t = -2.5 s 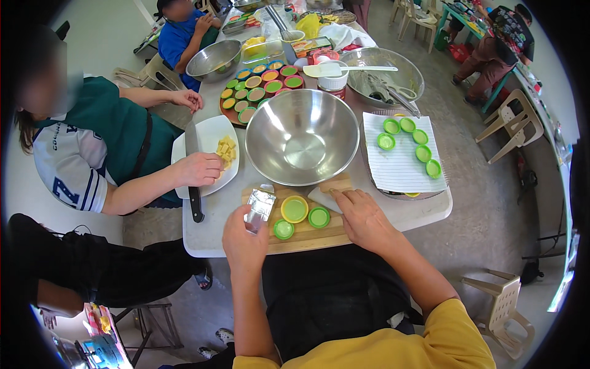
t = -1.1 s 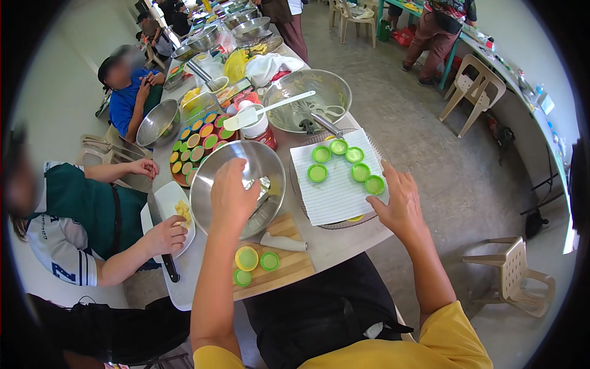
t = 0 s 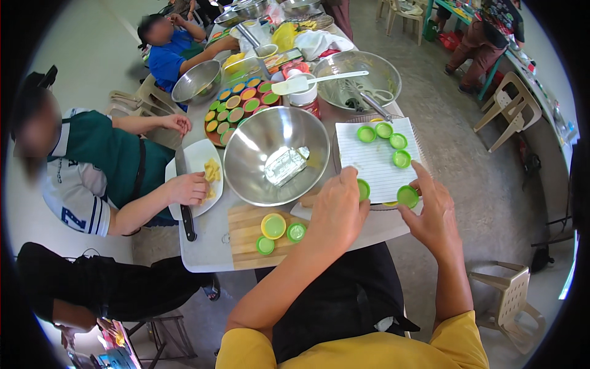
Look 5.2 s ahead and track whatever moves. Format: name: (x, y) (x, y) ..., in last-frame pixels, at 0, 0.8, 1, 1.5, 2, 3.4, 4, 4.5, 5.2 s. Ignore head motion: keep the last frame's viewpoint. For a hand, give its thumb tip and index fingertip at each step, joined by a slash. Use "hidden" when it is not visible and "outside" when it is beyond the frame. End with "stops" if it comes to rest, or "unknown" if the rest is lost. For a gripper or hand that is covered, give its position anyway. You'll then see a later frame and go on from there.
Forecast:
small green cup: (361, 190) (244, 229) (244, 228) (248, 221) stops
small green cup: (407, 196) (318, 242) stops
small green cup: (366, 135) (366, 135) (366, 135) (366, 135) (366, 135) (350, 198) (239, 250) (243, 244) (242, 244)
small green cup: (401, 159) (401, 159) (401, 159) (401, 159) (401, 159) (403, 198) (308, 258) (296, 262) (298, 263)
left hand: (366, 202)/(354, 177) (240, 239)/(224, 224) (241, 236)/(225, 222) (230, 235)/(212, 218) (354, 174)/(340, 144) (343, 217)/(332, 187) (233, 264)/(214, 246) (232, 256)/(211, 236) (238, 240)/(221, 222)
right hand: (404, 207)/(417, 163) (302, 259)/(298, 228) (297, 259)/(296, 228) (321, 258)/(328, 228) (397, 176)/(420, 144) (391, 214)/(407, 172) (281, 284)/(273, 249) (259, 289)/(248, 256) (265, 289)/(255, 253)

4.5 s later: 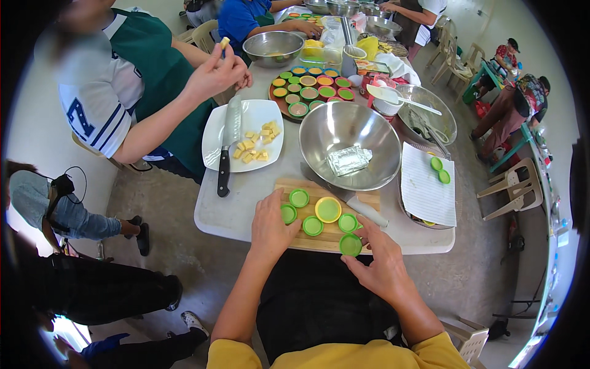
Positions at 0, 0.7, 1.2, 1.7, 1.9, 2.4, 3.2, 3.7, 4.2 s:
small green cup: (288, 214) (287, 213) (287, 212) (287, 201) (287, 197) stops
small green cup: (350, 244) (352, 246) (352, 246) (334, 247) (318, 240) (290, 222) (294, 212) stops
left hand: (294, 220)/(280, 190) (305, 205)/(295, 179) (297, 217)/(284, 182) (287, 212)/(275, 182) (283, 208)/(274, 180) (272, 234)/(261, 204) (289, 228)/(276, 207) (286, 221)/(279, 204) (435, 194)/(433, 170)
right hand: (346, 257)/(360, 216) (353, 257)/(367, 214) (354, 256)/(367, 214) (333, 259)/(341, 217) (318, 250)/(322, 209) (284, 232)/(287, 203) (302, 227)/(306, 201) (427, 200)/(443, 178) (452, 180)/(472, 158)

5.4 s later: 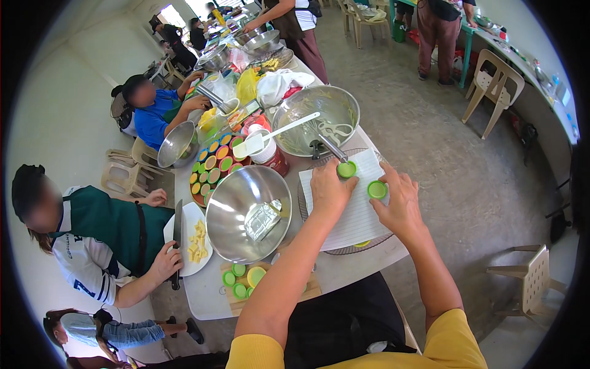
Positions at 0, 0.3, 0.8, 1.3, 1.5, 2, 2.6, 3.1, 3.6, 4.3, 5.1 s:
small green cup: (347, 169) (347, 171) (346, 182) (333, 221) (318, 246) (254, 296) (229, 312) (230, 305) stops
small green cup: (377, 190) (380, 195) (377, 204) (363, 213) (355, 219) (337, 233) (278, 299) (249, 316) (248, 314) (247, 313) (246, 308)
left hand: (354, 181)/(339, 163) (354, 182)/(340, 169) (352, 198)/(338, 177) (329, 244)/(317, 218) (310, 272)/(298, 245) (243, 317)/(227, 298) (222, 326)/(205, 313) (220, 320)/(203, 305) (221, 318)/(206, 304) (223, 318)/(206, 303) (220, 317)/(202, 299)
right hand: (376, 202)/(383, 164) (379, 211)/(386, 171) (374, 222)/(380, 184) (354, 234)/(357, 197) (342, 241)/(343, 206) (315, 261)/(310, 228) (250, 324)/(232, 302) (230, 335)/(212, 320) (230, 333)/(214, 319) (227, 332)/(212, 318) (231, 338)/(216, 322)

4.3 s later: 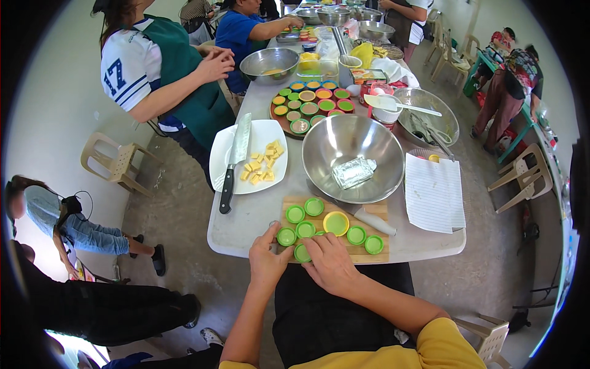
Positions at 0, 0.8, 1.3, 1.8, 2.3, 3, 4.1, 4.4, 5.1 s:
lined paper sheets: (434, 193) (434, 193) (434, 193) (434, 187) (431, 183) (439, 183) (468, 257) (462, 273) (407, 187)
left hand: (290, 248)/(275, 222) (292, 244)/(277, 213) (282, 242)/(266, 218) (433, 232)/(438, 208) (442, 207)/(445, 199) (460, 209)/(462, 205) (460, 308)/(463, 300) (460, 298)/(450, 259) (428, 199)/(402, 155)
right hand: (307, 265)/(303, 239) (329, 271)/(330, 242) (448, 225)/(457, 211) (471, 217)/(480, 208) (477, 201)/(484, 198) (486, 213)/(486, 208) (486, 288)/(491, 283) (488, 286)/(494, 279) (474, 206)/(474, 197)

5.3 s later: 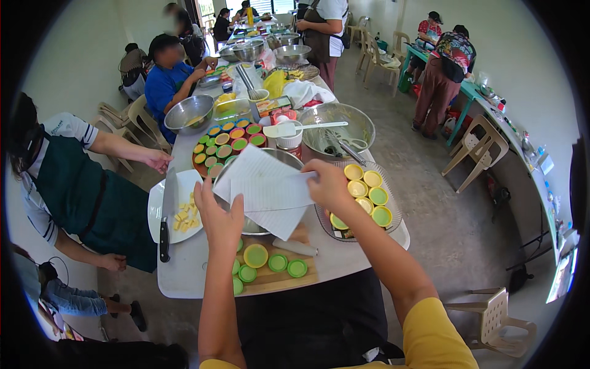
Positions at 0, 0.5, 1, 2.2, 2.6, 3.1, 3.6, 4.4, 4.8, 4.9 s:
black spoon: hidden (331, 152) (323, 146) (272, 191) (277, 201) (282, 202) stops
left hand: (239, 199)/(212, 178) (248, 262)/(233, 239) (214, 297)/(202, 282) (207, 307)/(197, 295) (208, 308)/(198, 295) (220, 301)/(211, 289) (293, 287)/(290, 274) (359, 220)/(356, 196) stops
right hand: (310, 182)/(305, 173) (336, 162)/(337, 157) (334, 153)/(334, 150) (282, 196)/(279, 194) (289, 198)/(288, 199) (301, 202)/(302, 199) (398, 224)/(397, 219) (402, 215)/(412, 190) (396, 211)/(405, 182) (395, 211)/(404, 182)

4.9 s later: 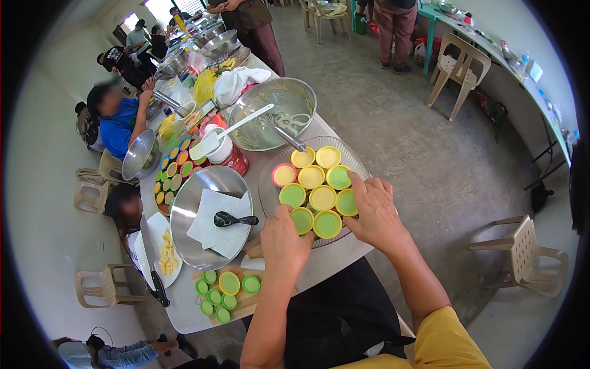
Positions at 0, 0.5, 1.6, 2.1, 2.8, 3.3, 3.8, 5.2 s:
yellow cup of green batter: (301, 220) (299, 221) (309, 276) (313, 269) (309, 261) stops
yellow cup of green batter: (348, 203) (350, 203) (355, 257) (353, 251) (339, 249) (331, 249) stops
yellow cup of green batter: (327, 224) (327, 224) (327, 224) (327, 224) (327, 224) (327, 224) (324, 220) (357, 232)
left hand: (310, 232)/(289, 212) (306, 231)/(284, 214) (310, 294)/(293, 275) (313, 286)/(298, 263) (309, 276)/(290, 253) (309, 278)/(286, 256) (295, 297)/(274, 279) (296, 210)/(276, 191)
right hand: (351, 215)/(354, 174) (351, 214)/(352, 173) (348, 280)/(352, 245) (347, 270)/(349, 237) (329, 267)/(338, 244) (333, 265)/(350, 240) (307, 240)/(318, 216) (349, 247)/(363, 222)

